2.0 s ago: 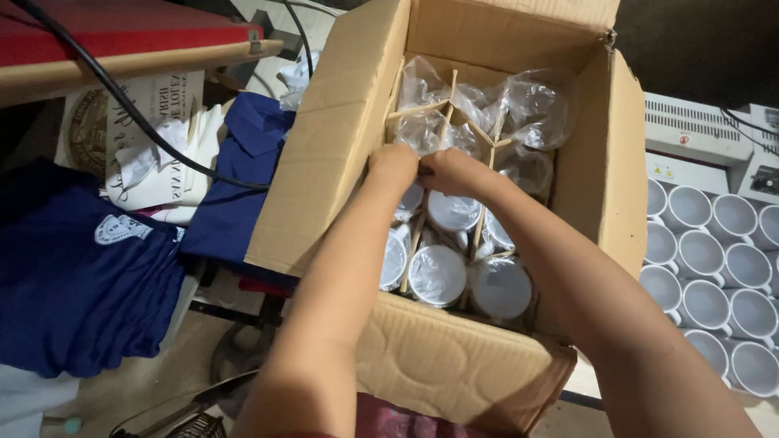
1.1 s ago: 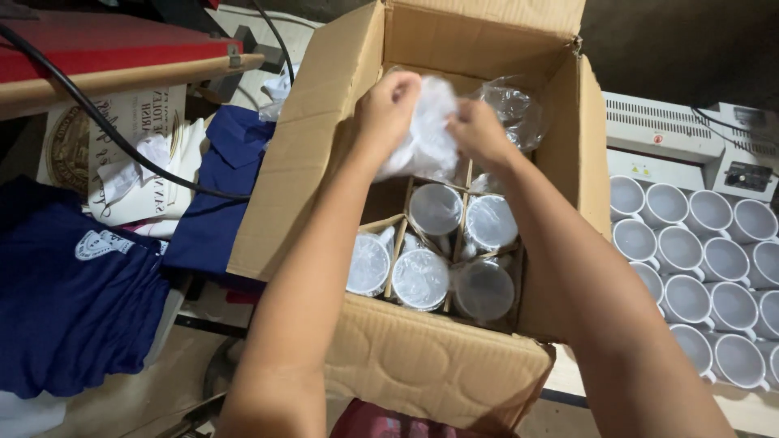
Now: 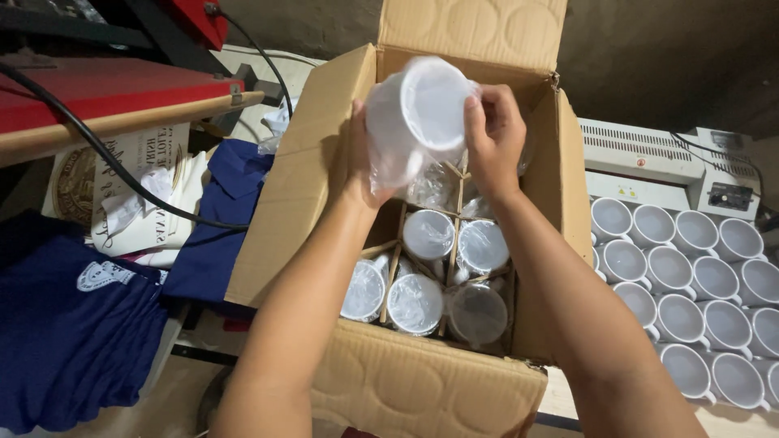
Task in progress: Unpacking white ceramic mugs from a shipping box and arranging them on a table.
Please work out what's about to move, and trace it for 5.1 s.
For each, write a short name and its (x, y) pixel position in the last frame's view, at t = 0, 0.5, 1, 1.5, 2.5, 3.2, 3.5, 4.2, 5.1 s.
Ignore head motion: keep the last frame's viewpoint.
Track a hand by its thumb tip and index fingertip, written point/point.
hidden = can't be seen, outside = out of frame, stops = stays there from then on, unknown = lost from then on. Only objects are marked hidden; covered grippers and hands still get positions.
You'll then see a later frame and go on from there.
white ceramic mug: (420, 112) (401, 89) (434, 107) (484, 87) (466, 87) (731, 319) (639, 319) (601, 306) (581, 312)
clear plastic bag: (414, 124) (401, 103) (434, 126) (454, 107) (377, 244) (379, 220) stops
left hand: (356, 102)/(395, 100) (335, 99)/(372, 94) (354, 95)/(376, 93) (430, 138)/(424, 122) (451, 200)/(443, 195) outside/(726, 271) (641, 289)/(635, 282) (618, 290)/(611, 282) (583, 290)/(576, 283)
right hand: (469, 102)/(466, 101) (421, 162)/(408, 167) (449, 114)/(427, 112) (498, 102)/(476, 98) (501, 101)/(485, 101) (742, 309)/(725, 307) (664, 307)/(657, 301) (612, 291)/(616, 289) (604, 299)/(603, 293)

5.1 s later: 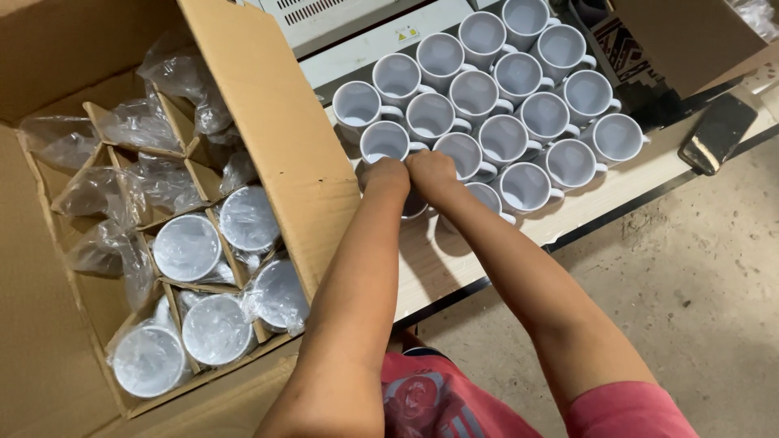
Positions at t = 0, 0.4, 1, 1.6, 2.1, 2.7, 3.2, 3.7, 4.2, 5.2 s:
white ceramic mug: (150, 359) (150, 359) (150, 359) (150, 359) (150, 359) (173, 338) (83, 266) outside outside outside
clear plastic bag: (150, 359) (150, 359) (150, 359) (150, 359) (150, 359) (169, 341) (71, 278) outside outside outside
left hand: (396, 177)/(392, 172) (387, 181)/(384, 175) (389, 171)/(385, 168) (191, 57)/(191, 40) (125, 235)/(134, 224) (121, 233)/(124, 223) outside outside outside outside
right hand: (417, 175)/(415, 168) (411, 175)/(406, 172) (411, 173)/(409, 171) (246, 71)/(247, 62) (137, 264)/(135, 245) (142, 318)/(127, 303) (75, 228)/(94, 219) (33, 83)/(18, 94) outside (39, 131)/(55, 136)

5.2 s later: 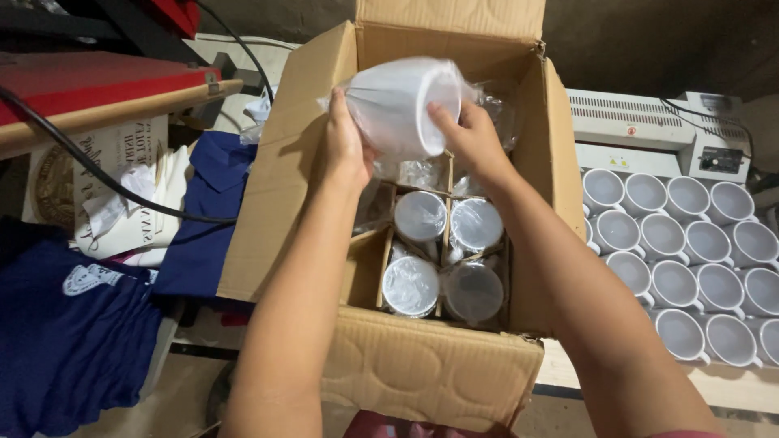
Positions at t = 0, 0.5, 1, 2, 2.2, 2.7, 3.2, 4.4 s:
white ceramic mug: (408, 107) (434, 110) (467, 77) (410, 74) (463, 99) (756, 241) (652, 320) (591, 343)
clear plastic bag: (399, 109) (369, 111) (394, 171) (351, 289) stops
left hand: (335, 89)/(369, 86) (286, 61)/(306, 94) (363, 155)/(370, 152) (351, 186)/(346, 186) (421, 101)/(420, 83) (674, 194)/(674, 208) (640, 289)/(618, 286) (570, 336)/(563, 333)
right hand: (443, 106)/(438, 112) (436, 106)/(421, 99) (456, 87)/(440, 83) (463, 90)/(443, 87) (525, 99)/(498, 100) outside (662, 364)/(717, 290) (601, 368)/(625, 307)

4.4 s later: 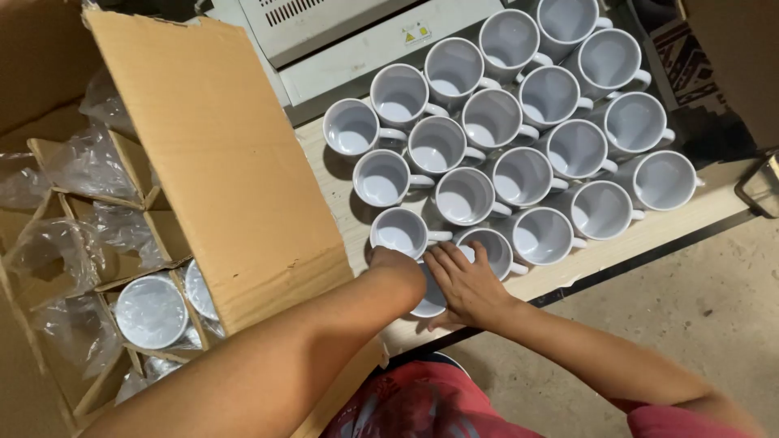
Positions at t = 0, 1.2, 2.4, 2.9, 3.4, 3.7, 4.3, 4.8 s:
white ceramic mug: (152, 311) (152, 311) (58, 300) outside outside outside outside outside
clear plastic bag: (152, 311) (152, 311) (54, 297) outside outside outside outside outside
left hand: (401, 297)/(402, 289) (65, 302)/(68, 291) (34, 261)/(31, 250) outside outside outside outside outside
right hand: (425, 325)/(429, 252) (101, 290)/(101, 259) (13, 244)/(75, 230) (60, 177)/(74, 169) (4, 176)/(0, 185) outside outside outside

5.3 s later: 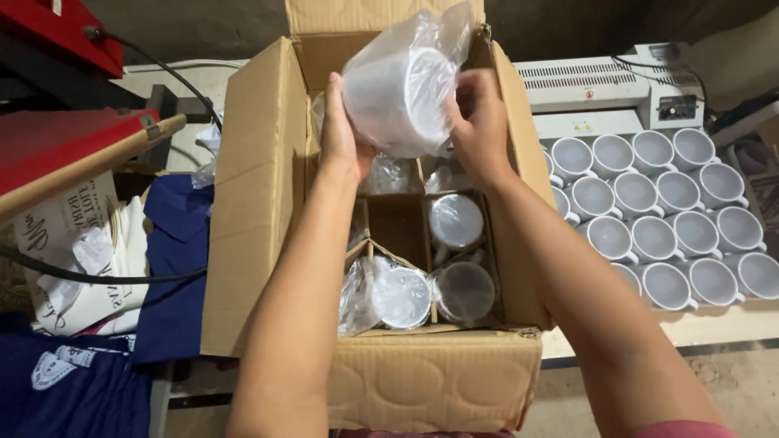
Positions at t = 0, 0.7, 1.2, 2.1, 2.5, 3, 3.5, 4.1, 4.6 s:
white ceramic mug: (399, 97) (454, 59) (464, 53) (481, 50) (479, 59) (473, 54) (489, 48) (505, 78) (775, 74)
clear plastic bag: (410, 83) (388, 96) (415, 101) (399, 107) (409, 177) (391, 247) (380, 236) stops
left hand: (328, 75)/(370, 69) (324, 63)/(336, 66) (413, 112)/(386, 61) (356, 101)/(363, 92) (396, 156)/(397, 154) (403, 250)/(397, 242) (413, 173)/(397, 170) (496, 130)/(432, 57) (728, 84)/(656, 67)
right hand: (447, 94)/(459, 83) (444, 80)/(431, 74) (453, 73)/(437, 72) (464, 70)/(450, 73) (458, 78)/(446, 84) (456, 81)/(445, 85) (478, 78)/(456, 82) (489, 86)/(460, 108) (743, 98)/(721, 112)

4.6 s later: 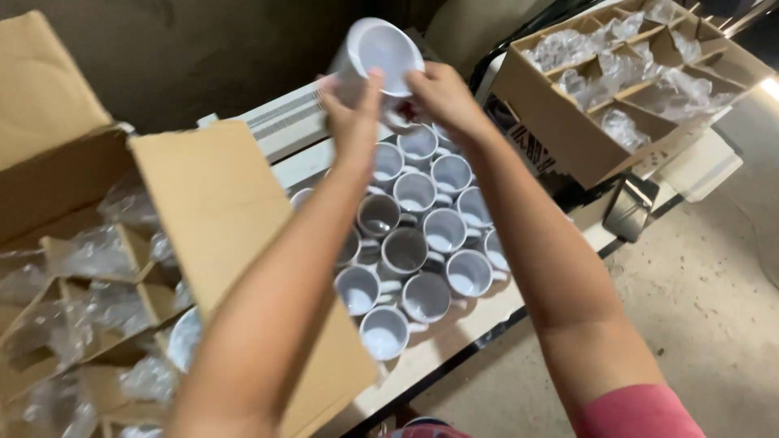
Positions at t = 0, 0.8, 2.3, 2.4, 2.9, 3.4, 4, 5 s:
white ceramic mug: (379, 67) (461, 122) (257, 247) stops
white ceramic mug: (185, 339) hidden (194, 329) (142, 336) outside outside outside outside
clear plastic bag: (185, 339) hidden (194, 329) (142, 336) outside outside outside outside
left hand: (378, 73)/(331, 72) (460, 132)/(442, 140) (184, 303)/(192, 298) (137, 309)/(147, 296) outside outside/(20, 264) outside outside
right hand: (408, 76)/(404, 91) (477, 123)/(476, 133) (208, 283)/(218, 272) (159, 288)/(172, 278) (61, 254)/(57, 240) (44, 215)/(26, 229) outside outside

